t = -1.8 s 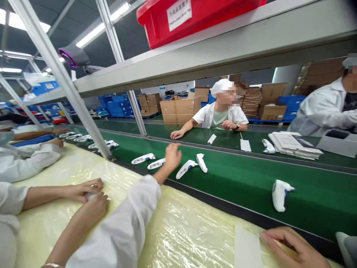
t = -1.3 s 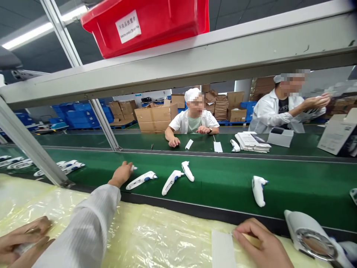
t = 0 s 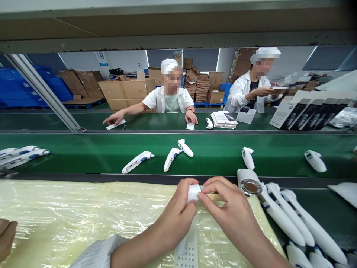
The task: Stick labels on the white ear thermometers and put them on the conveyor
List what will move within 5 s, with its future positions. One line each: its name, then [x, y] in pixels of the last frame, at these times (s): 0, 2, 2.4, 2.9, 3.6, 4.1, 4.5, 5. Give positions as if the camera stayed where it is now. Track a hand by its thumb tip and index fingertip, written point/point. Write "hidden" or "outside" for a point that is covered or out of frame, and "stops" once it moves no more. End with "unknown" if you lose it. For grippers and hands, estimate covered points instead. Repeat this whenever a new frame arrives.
white ear thermometer: [192, 195] [181, 164] stops
small yellow-handled pick tool: [214, 197] [205, 191] [205, 215] hidden hidden [202, 233] [201, 233] [204, 218]
left hand: [193, 198]/[198, 187] [185, 222]/[190, 199] [183, 215]/[193, 200] [184, 218]/[193, 200] [186, 217]/[193, 200] [189, 220]/[193, 200] stops
right hand: [202, 193]/[201, 199] [201, 189]/[201, 189] [199, 214]/[197, 219] [194, 224]/[194, 233] [194, 223]/[195, 233] [196, 226]/[195, 238] [193, 228]/[193, 234] [196, 216]/[198, 222]

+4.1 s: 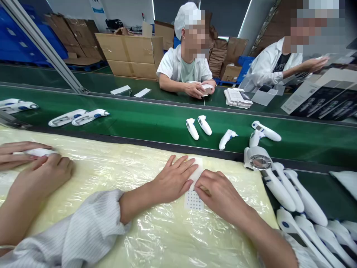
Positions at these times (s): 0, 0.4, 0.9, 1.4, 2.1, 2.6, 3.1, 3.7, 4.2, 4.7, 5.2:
white ear thermometer: [67, 118] [67, 118] [67, 118] [67, 118] [102, 113] [183, 140] [203, 159] stops
small yellow-handled pick tool: [204, 191] [203, 191] [208, 180] [211, 178] [209, 174] [218, 162] stops
left hand: [193, 181]/[198, 167] [192, 181]/[197, 166] [192, 181]/[197, 166] [193, 186]/[197, 168] [128, 112]/[126, 107] [184, 146]/[190, 126] [206, 165]/[207, 156] [200, 166]/[205, 157] [201, 162]/[204, 156] [203, 158]/[204, 155] [203, 156]/[203, 156]
right hand: [199, 186]/[197, 194] [196, 186]/[196, 190] [200, 179]/[202, 183] [200, 176]/[203, 181] [202, 172]/[204, 177] [204, 158]/[204, 165] [211, 158]/[210, 165] [211, 157]/[209, 163] stops

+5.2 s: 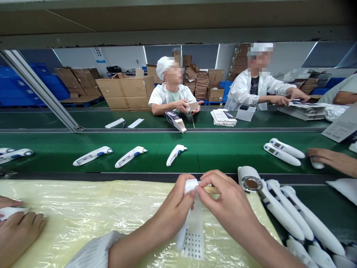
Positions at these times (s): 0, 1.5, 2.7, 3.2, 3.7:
white ear thermometer: [190, 192] [177, 152] [198, 155] stops
small yellow-handled pick tool: [211, 191] [212, 198] [199, 223] [207, 207] [207, 200]
left hand: [194, 187]/[195, 186] [180, 160]/[185, 156] [194, 258]/[198, 219] [193, 258]/[198, 211] [191, 257]/[197, 209]
right hand: [200, 186]/[200, 193] [206, 195]/[204, 202] [195, 224]/[193, 229] [196, 207]/[199, 213] [198, 198]/[198, 203]

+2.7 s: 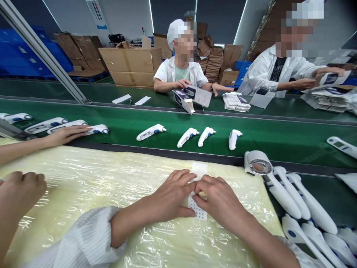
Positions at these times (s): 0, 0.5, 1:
small yellow-handled pick tool: [201, 194] [211, 182] [211, 176]
left hand: [195, 219]/[201, 191] [194, 219]/[200, 185] [192, 218]/[200, 183]
right hand: [198, 194]/[196, 198] [201, 181]/[202, 186] [203, 174]/[202, 178]

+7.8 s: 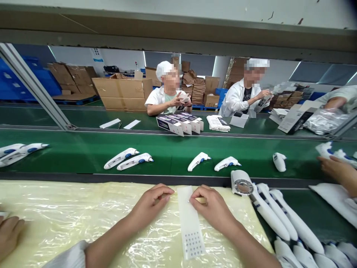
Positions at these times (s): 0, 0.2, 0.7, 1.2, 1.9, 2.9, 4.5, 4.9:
white ear thermometer: hidden hidden hidden hidden hidden [67, 156] [120, 160] [181, 186]
small yellow-handled pick tool: [201, 200] [201, 200] [202, 201] [198, 199] [198, 199] [199, 199] [197, 194] [206, 186]
left hand: [170, 195]/[175, 196] [169, 196]/[176, 196] [169, 197]/[176, 196] [167, 198]/[174, 199] [171, 197]/[175, 199] [168, 201]/[175, 200] [137, 151]/[135, 142] [191, 190]/[192, 179]
right hand: [194, 199]/[192, 204] [194, 198]/[192, 204] [193, 199]/[192, 203] [192, 198]/[190, 204] [193, 198]/[190, 202] [192, 198]/[190, 203] [182, 191]/[184, 199] [195, 183]/[193, 188]

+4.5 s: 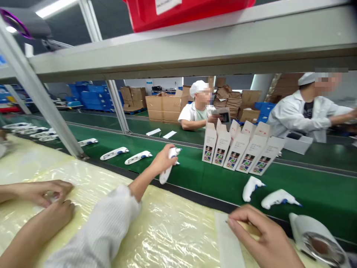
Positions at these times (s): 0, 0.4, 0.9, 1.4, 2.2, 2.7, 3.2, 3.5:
white ear thermometer: [168, 165] [236, 211] [233, 215] [235, 217] [237, 216] [222, 206] [166, 158] [180, 160]
small yellow-handled pick tool: [248, 228] [260, 221] [255, 223] [254, 224] [254, 225] [269, 220] [264, 248] [269, 246]
left hand: [177, 159]/[176, 150] [237, 219]/[237, 206] [227, 225]/[236, 213] [226, 226]/[236, 218] [232, 219]/[237, 218] [219, 199]/[224, 198] [172, 152]/[170, 150] [183, 160]/[184, 155]
right hand: [230, 217]/[230, 228] [245, 212]/[241, 218] [241, 215]/[239, 223] [241, 217]/[240, 225] [242, 217]/[240, 225] [250, 210]/[249, 218] [247, 236]/[244, 240] [257, 239]/[251, 238]

